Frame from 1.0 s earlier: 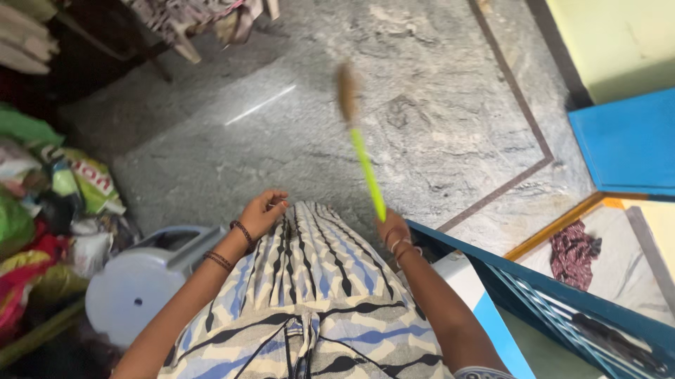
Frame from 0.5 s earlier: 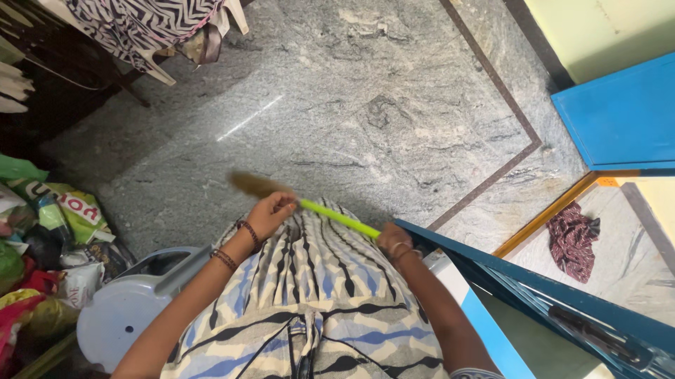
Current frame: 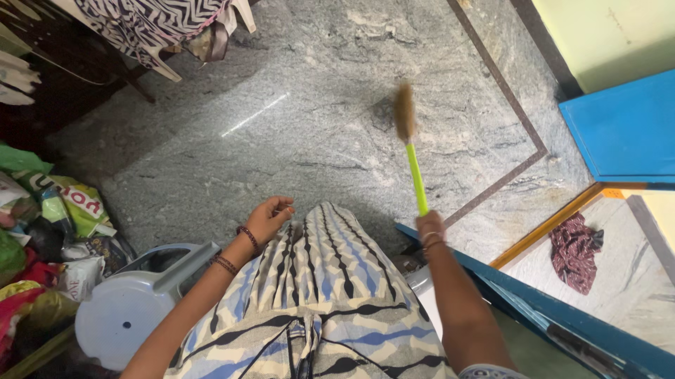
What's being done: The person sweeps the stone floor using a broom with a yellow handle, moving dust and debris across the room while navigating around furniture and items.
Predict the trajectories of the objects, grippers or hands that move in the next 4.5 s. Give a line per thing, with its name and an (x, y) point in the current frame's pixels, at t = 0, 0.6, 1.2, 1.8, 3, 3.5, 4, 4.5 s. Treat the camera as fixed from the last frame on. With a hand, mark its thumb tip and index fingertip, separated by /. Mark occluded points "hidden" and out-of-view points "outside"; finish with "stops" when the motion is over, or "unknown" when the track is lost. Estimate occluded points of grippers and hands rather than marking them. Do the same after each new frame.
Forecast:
grass broom with yellow-green handle: (411, 153) (290, 182) (426, 150) (325, 86) (326, 91) (384, 112) (392, 129) (317, 163)
left hand: (291, 211)/(293, 200) (297, 197)/(298, 190) (315, 140)/(320, 132) (304, 126)/(308, 122) (295, 121)/(299, 116) (287, 140)/(289, 136) (299, 159)/(300, 154) (300, 175)/(304, 171)
right hand: (417, 215)/(425, 217) (350, 227)/(361, 225) (429, 217)/(442, 226) (358, 161)/(369, 163) (353, 162)/(362, 165) (395, 175)/(404, 186) (382, 203)/(385, 211) (360, 216)/(368, 218)

